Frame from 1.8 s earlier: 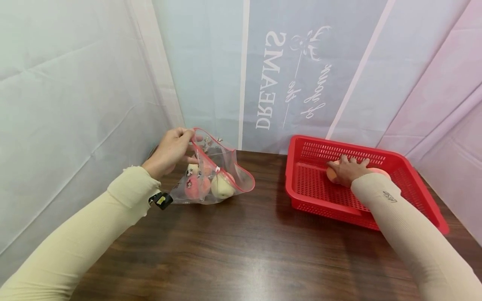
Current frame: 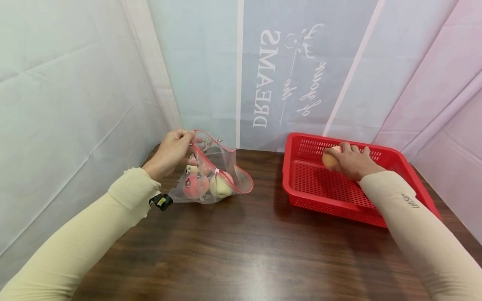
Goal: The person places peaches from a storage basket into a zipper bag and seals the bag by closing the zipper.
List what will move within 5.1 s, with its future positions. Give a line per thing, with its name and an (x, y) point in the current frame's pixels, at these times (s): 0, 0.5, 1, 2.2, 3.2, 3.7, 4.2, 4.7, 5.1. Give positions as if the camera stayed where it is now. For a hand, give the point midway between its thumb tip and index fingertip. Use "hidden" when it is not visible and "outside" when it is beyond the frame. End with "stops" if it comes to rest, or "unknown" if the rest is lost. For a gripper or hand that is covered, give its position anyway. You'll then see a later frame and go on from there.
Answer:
yellow-pink peach: (332, 159) (333, 156) (330, 154) (327, 151) (322, 149) (320, 147) (316, 145) (312, 144) (308, 143)
right hand: (334, 162) (333, 160) (331, 159) (327, 157) (322, 155) (321, 153) (318, 153) (314, 151) (310, 151)

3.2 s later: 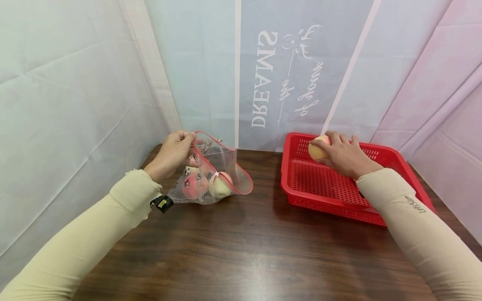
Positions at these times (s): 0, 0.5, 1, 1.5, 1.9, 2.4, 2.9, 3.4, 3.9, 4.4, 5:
yellow-pink peach: (319, 149) (317, 147) (314, 145) (310, 143) (306, 143) (303, 141) (298, 140) (292, 140) (289, 140) (284, 138) (280, 138)
right hand: (320, 155) (319, 152) (316, 152) (312, 150) (308, 150) (304, 148) (299, 147) (292, 148) (290, 148) (285, 146) (280, 147)

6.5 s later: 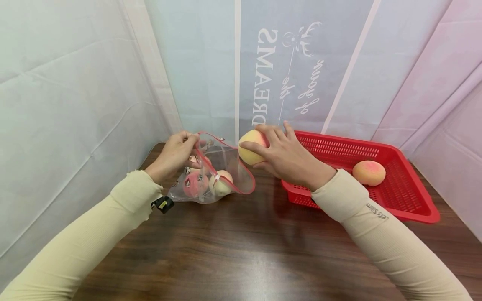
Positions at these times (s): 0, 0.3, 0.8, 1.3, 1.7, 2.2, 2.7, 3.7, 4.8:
yellow-pink peach: (253, 147) (246, 149) (236, 154) (229, 157) (226, 157) (229, 177) stops
right hand: (252, 159) (246, 160) (235, 166) (228, 168) (223, 168) (229, 153) (252, 153) (257, 179) (260, 178)

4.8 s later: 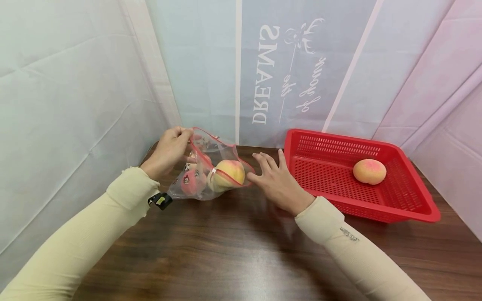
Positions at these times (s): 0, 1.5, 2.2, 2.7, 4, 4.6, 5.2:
left hand: (194, 135) (181, 122) (186, 122) (185, 123) stops
right hand: (261, 177) (256, 148) (280, 151) (291, 151) (317, 149) (333, 150) (343, 149)

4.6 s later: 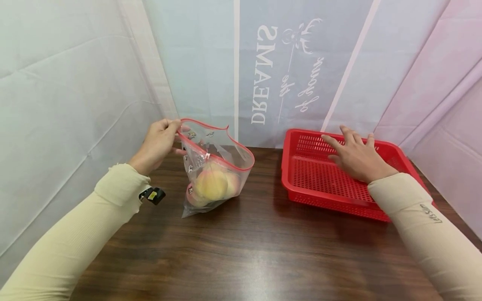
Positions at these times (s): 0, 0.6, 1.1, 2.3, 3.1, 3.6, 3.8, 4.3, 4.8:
yellow-pink peach: (363, 171) (363, 171) (363, 171) (363, 171) (363, 171) (363, 171) (357, 170) (360, 166) (360, 157)
right hand: (332, 150) (342, 148) (347, 147) (354, 162) (362, 167) (363, 171) (365, 173) (367, 166) (369, 161)

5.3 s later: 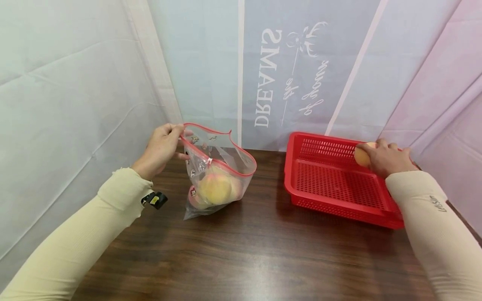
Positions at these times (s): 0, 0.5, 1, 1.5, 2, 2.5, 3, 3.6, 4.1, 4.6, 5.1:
yellow-pink peach: (365, 155) (365, 150) (362, 142) (354, 136) (342, 132) (334, 128) (325, 125) (314, 124) (304, 123) (293, 122) (281, 125)
right hand: (373, 157) (370, 151) (366, 144) (357, 137) (344, 134) (335, 133) (327, 131) (318, 131) (309, 129) (299, 128) (283, 132)

